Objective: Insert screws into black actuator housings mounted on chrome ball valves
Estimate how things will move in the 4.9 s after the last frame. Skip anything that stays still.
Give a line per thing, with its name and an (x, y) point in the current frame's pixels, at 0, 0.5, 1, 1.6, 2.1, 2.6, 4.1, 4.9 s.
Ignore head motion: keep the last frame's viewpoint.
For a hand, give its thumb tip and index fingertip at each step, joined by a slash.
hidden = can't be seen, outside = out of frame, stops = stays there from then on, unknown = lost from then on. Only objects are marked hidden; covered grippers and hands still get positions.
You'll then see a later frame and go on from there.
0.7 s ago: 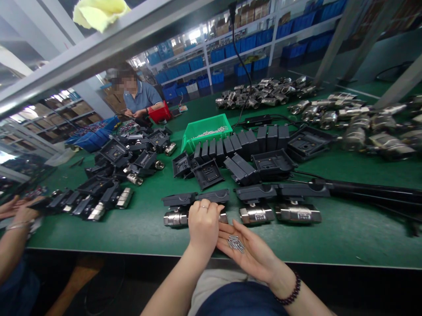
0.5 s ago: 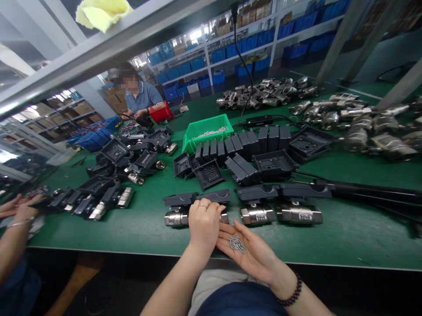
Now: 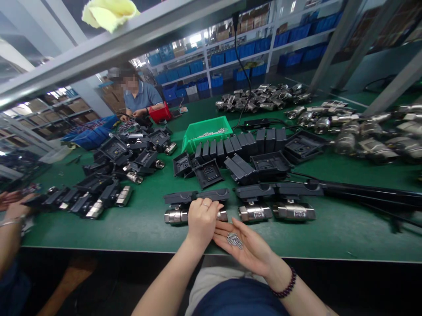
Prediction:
handful of small silver screws: (234, 240) (244, 236) (228, 241) (224, 246) (227, 244) (227, 243) (227, 241) (229, 246)
chrome ball valve with black housing: (255, 204) (255, 204) (255, 204) (255, 204) (255, 204) (255, 204) (245, 209) (250, 207)
left hand: (220, 202)/(219, 206) (215, 224)/(225, 215) (219, 221)/(230, 215) (219, 222)/(231, 217) (220, 223)/(230, 219) (222, 222)/(231, 219) (222, 222)/(231, 218) (224, 226)/(234, 221)
right hand: (229, 217)/(213, 223) (239, 221)/(231, 215) (240, 233)/(232, 228) (236, 241)/(220, 238) (247, 201)/(247, 203) (241, 199)/(245, 205) (240, 200)/(233, 193) (264, 208)/(259, 207)

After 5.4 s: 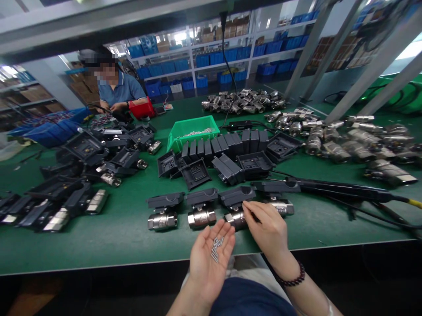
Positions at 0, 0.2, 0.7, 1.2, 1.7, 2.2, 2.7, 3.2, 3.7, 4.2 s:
handful of small silver screws: (216, 248) (216, 248) (218, 250) (219, 251) (219, 252) (220, 253) (221, 253) (221, 254) (223, 255) hidden
left hand: (211, 227)/(221, 222) (211, 227)/(221, 222) (213, 226)/(227, 220) (223, 232)/(226, 223) (220, 233)/(225, 224) (218, 232)/(228, 224) (219, 234)/(229, 227) (221, 234)/(229, 227) (222, 235)/(230, 228) (183, 150)/(185, 163)
right hand: (245, 207)/(242, 204) (245, 210)/(241, 205) (229, 242)/(226, 246) (277, 201)/(272, 200) (267, 193)/(266, 196) (247, 230)/(240, 228) (260, 220)/(253, 220) (290, 195)/(287, 195) (285, 196)/(283, 195) (291, 204)/(287, 198)

